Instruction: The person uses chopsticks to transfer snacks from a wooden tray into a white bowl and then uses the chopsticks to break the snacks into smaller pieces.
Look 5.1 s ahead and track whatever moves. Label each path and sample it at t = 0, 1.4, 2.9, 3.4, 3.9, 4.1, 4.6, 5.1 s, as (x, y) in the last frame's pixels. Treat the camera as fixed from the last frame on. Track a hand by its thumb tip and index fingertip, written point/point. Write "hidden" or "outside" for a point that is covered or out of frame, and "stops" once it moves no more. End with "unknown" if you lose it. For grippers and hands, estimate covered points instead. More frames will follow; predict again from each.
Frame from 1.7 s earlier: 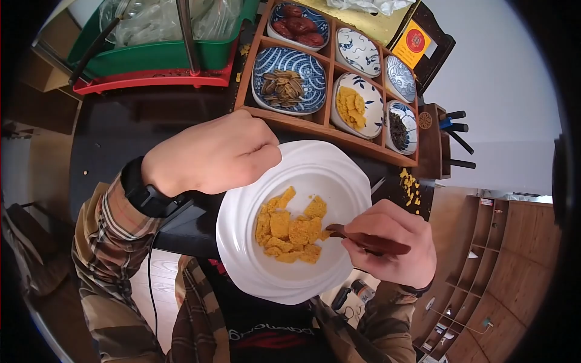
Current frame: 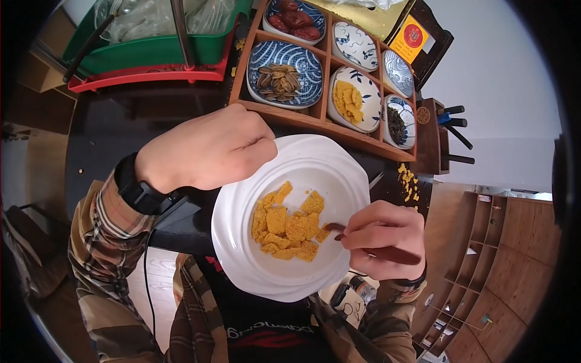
reddish-brown wooden tongs: (370, 245) (365, 245) (382, 240) (373, 238) (375, 238) (374, 239) (369, 245) (370, 244)
right hand: (356, 244)/(352, 241) (339, 247)/(345, 236) (350, 242)/(358, 224) (338, 246)/(346, 222) (339, 242)/(345, 224) (340, 237)/(343, 226) (334, 247)/(339, 236) (337, 242)/(337, 230)

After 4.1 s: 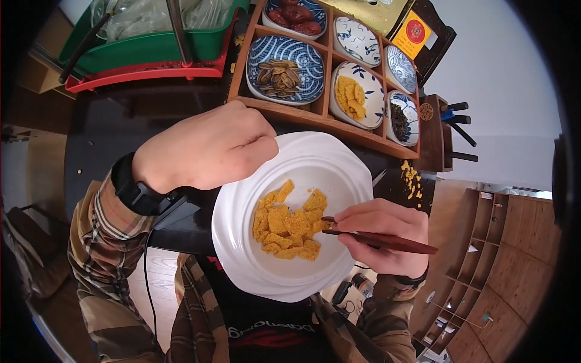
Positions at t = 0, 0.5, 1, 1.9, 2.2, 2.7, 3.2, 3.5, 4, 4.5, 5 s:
reddish-brown wooden tongs: (378, 239) (373, 245) (373, 244) (377, 245) (403, 210) (394, 146) (393, 162) (385, 184) (370, 214) (386, 174) (406, 176)
square yellow cracker: (316, 201) (316, 201) (316, 201) (316, 201) (316, 201) (316, 201) (316, 201) (316, 201) (316, 201) (339, 198) (371, 210)
right hand: (343, 237)/(346, 225) (337, 247)/(341, 236) (339, 242)/(340, 230) (342, 245)/(340, 233) (366, 213)/(375, 198) (379, 156)/(369, 158) (388, 155)/(384, 156) (380, 179)/(380, 177) (365, 228)/(359, 219) (380, 177)/(382, 172) (401, 165)/(397, 168)

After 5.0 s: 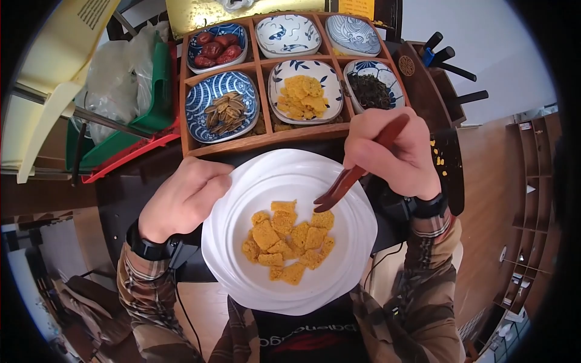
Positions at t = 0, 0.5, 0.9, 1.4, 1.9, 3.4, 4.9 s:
reddish-brown wooden tongs: (361, 165) (346, 173) (337, 178) (363, 133) (390, 85) (333, 188) (331, 167)
square yellow cracker: (322, 220) (324, 225) (317, 229) (309, 182) (299, 99) (299, 99) hidden
square yellow cracker: (315, 238) (315, 238) (315, 238) (315, 238) (315, 238) (296, 246) (290, 73)
right hand: (347, 156)/(349, 159) (332, 159)/(336, 169) (320, 166)/(327, 173) (375, 91)/(360, 103) (426, 62)/(404, 67) (325, 204)/(328, 193) (330, 154)/(325, 160)

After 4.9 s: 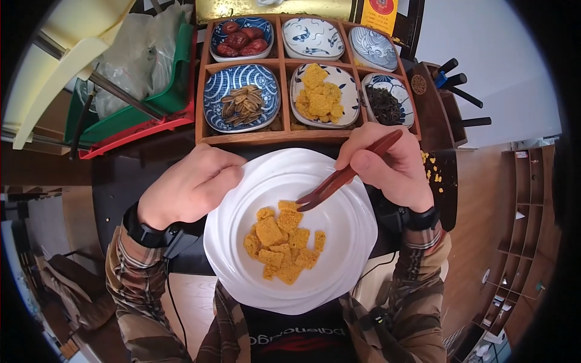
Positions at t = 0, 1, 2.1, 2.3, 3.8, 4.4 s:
reddish-brown wooden tongs: (350, 171) (340, 186) (340, 191) (334, 188) (387, 107) (395, 97)
square yellow cracker: (289, 221) (290, 229) (295, 235) (292, 235) (320, 120) (316, 97)
narrow yellow cracker piece: (289, 205) (286, 218) stops
right hand: (351, 159)/(344, 164) (339, 185)/(333, 180) (336, 178)/(333, 184) (333, 173)/(330, 182) (416, 89)/(398, 93) (426, 84)/(409, 86)

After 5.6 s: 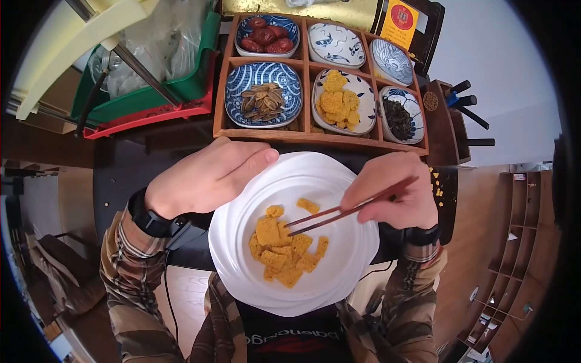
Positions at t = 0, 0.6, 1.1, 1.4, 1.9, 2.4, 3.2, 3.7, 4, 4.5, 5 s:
reddish-brown wooden tongs: (352, 207) (355, 200) (370, 184) (368, 193) (369, 193) (358, 190) (357, 206) (354, 205) (339, 205) (341, 212) (334, 214)
narrow yellow cracker piece: (308, 206) (308, 206) (308, 205) (307, 212) (304, 213) (300, 219) (312, 228) (318, 234) stops
right hand: (351, 208)/(349, 197) (348, 204)/(345, 198) (363, 176)/(365, 176) (359, 187)/(361, 189) (357, 190)/(358, 190) (353, 191)/(351, 184) (353, 210)/(352, 206) (348, 212)/(344, 201) (343, 220)/(338, 205) (343, 224)/(335, 210) (343, 235)/(328, 213)

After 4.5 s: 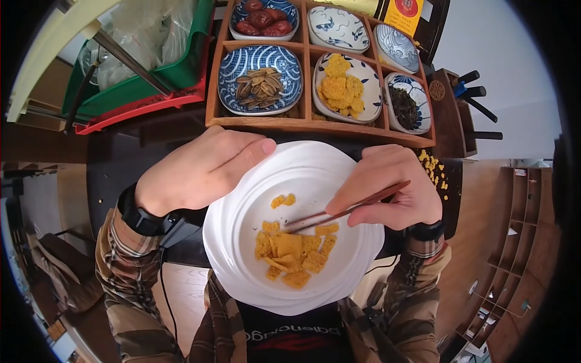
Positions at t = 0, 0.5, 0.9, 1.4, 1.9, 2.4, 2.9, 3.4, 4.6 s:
reddish-brown wooden tongs: (346, 208) (339, 210) (338, 212) (343, 210) (361, 200) (364, 193) (344, 211) (335, 215) (324, 220)
small yellow cracker crumb: hidden (274, 226) (273, 226) (282, 221) (298, 216) (301, 204) (300, 200) stops
right hand: (348, 221)/(339, 206) (347, 233)/(332, 209) (345, 236)/(328, 215) (349, 232)/(334, 212) (364, 224)/(353, 202) (366, 216)/(357, 196) (358, 233)/(340, 211) (350, 247)/(328, 220) (344, 247)/(320, 223)

